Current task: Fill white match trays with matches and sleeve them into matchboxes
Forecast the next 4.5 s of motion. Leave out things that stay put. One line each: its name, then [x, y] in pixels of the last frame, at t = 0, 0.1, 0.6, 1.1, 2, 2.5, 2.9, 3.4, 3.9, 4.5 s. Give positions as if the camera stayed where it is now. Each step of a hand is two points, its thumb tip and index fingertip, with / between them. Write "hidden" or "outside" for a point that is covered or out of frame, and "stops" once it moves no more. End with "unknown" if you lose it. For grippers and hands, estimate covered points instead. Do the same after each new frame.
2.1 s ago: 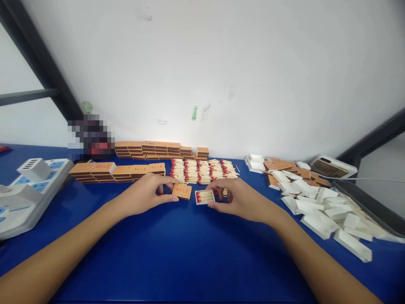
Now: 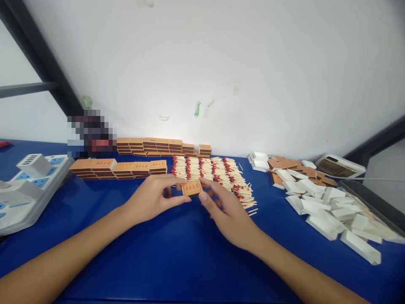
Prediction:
orange matchbox sleeve: [192, 187] [191, 197] [193, 213] [193, 213] [193, 213] [193, 213] [193, 213] [193, 213] [194, 213] [137, 156]
closed orange matchbox: [205, 147] [205, 147] [203, 147] [205, 152] [194, 180] [199, 180] [127, 154] [124, 166] stops
left hand: [190, 200]/[189, 187] [189, 207]/[189, 194] [189, 208]/[186, 198] [183, 192]/[182, 189] [186, 187]/[188, 177] [194, 186]/[207, 172] [137, 162]/[134, 145] [129, 171]/[129, 160] [199, 233]/[200, 213] [141, 160]/[140, 149]
right hand: [200, 195]/[196, 182] [205, 180]/[204, 182] [201, 148]/[213, 149] [202, 147]/[210, 149] [187, 184]/[200, 182] [189, 182]/[203, 181] [200, 181]/[206, 188] [201, 182]/[203, 190] [209, 175]/[211, 183] [209, 178]/[212, 185]

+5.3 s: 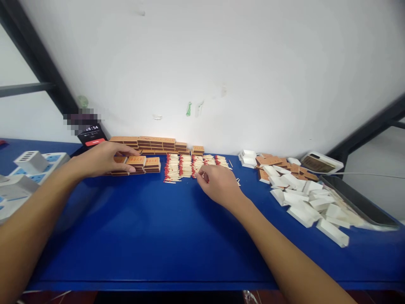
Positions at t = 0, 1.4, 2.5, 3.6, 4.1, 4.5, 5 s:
white match tray: hidden [250, 156] [185, 202] [187, 205] stops
pinch of red-tipped matches: hidden hidden hidden [218, 190] [211, 193] [190, 206] [189, 208]
right hand: [199, 174]/[202, 180] [249, 151]/[251, 154] [206, 188]/[198, 192] [219, 190]/[222, 192] [214, 194]/[218, 197] [192, 204]/[195, 206] [194, 206]/[195, 208]

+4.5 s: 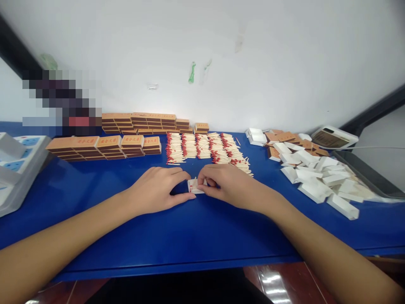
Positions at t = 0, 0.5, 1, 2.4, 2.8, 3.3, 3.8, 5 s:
pinch of red-tipped matches: hidden hidden hidden [203, 172] [198, 182] [198, 183] [198, 188] [200, 191]
right hand: [200, 186]/[202, 187] [202, 188]/[203, 190] [205, 180]/[208, 184] [208, 176]/[213, 178] [201, 186]/[202, 186] [202, 186]/[202, 187] [203, 186]/[202, 187] [207, 170]/[211, 173]

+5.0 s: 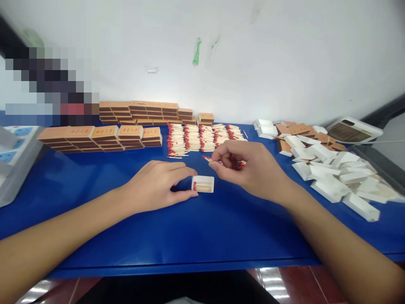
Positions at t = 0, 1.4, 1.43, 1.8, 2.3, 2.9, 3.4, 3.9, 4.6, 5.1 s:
pinch of red-tipped matches: [211, 160] [212, 156] [212, 157] [212, 156] [213, 156] [200, 180] [198, 181] [200, 180] [201, 180] hidden
right hand: [211, 164]/[216, 168] [217, 160]/[219, 161] [217, 161]/[219, 162] [218, 160]/[219, 161] [217, 159]/[219, 160] [200, 184]/[204, 183] [199, 184]/[203, 184] [205, 180]/[205, 182] [204, 179]/[205, 181] [221, 156]/[222, 160]

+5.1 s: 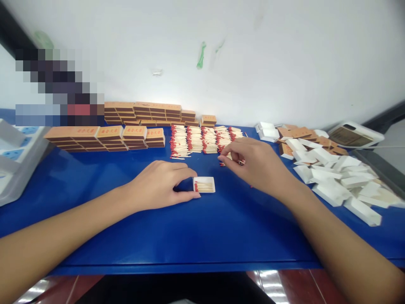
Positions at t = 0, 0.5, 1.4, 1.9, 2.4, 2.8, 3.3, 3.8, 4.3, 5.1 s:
pinch of red-tipped matches: hidden [226, 165] [203, 183] [203, 184] [203, 184] [204, 186] [204, 185] [204, 185] hidden hidden
pinch of red-tipped matches: hidden hidden hidden hidden hidden hidden hidden [227, 164] [203, 185] [204, 184]
right hand: [223, 157]/[224, 162] [228, 165]/[229, 169] [205, 182]/[208, 185] [205, 183]/[207, 187] [205, 184]/[207, 187] [212, 185]/[211, 189] [219, 166]/[218, 170] [227, 164]/[230, 168] [207, 187]/[209, 188] [211, 182]/[211, 186]

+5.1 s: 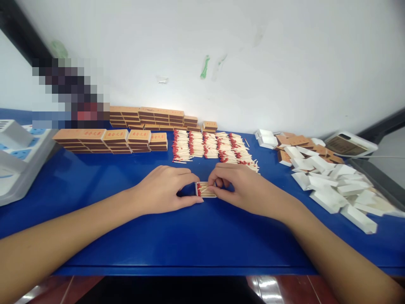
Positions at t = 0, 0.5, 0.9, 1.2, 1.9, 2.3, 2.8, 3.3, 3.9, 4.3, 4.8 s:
white match tray: [206, 190] [205, 183] [207, 186] [203, 182] [207, 191] [204, 188] stops
pinch of red-tipped matches: hidden [230, 167] [226, 171] [217, 170] [227, 162] [228, 165] [228, 164] [204, 184] [204, 185] hidden hidden
left hand: [201, 198]/[197, 187] [199, 190]/[196, 176] [199, 189]/[196, 175] [199, 193]/[197, 182] [199, 198]/[197, 185] [198, 197]/[197, 186] [198, 195]/[196, 182] stops
right hand: [213, 186]/[213, 190] [231, 167]/[233, 171] [229, 171]/[233, 176] [221, 172]/[225, 176] [230, 163]/[230, 167] [233, 164]/[234, 167] [235, 164]/[235, 167] [206, 186]/[207, 187] [210, 184]/[210, 187] [219, 172]/[221, 177] [226, 167]/[231, 171]

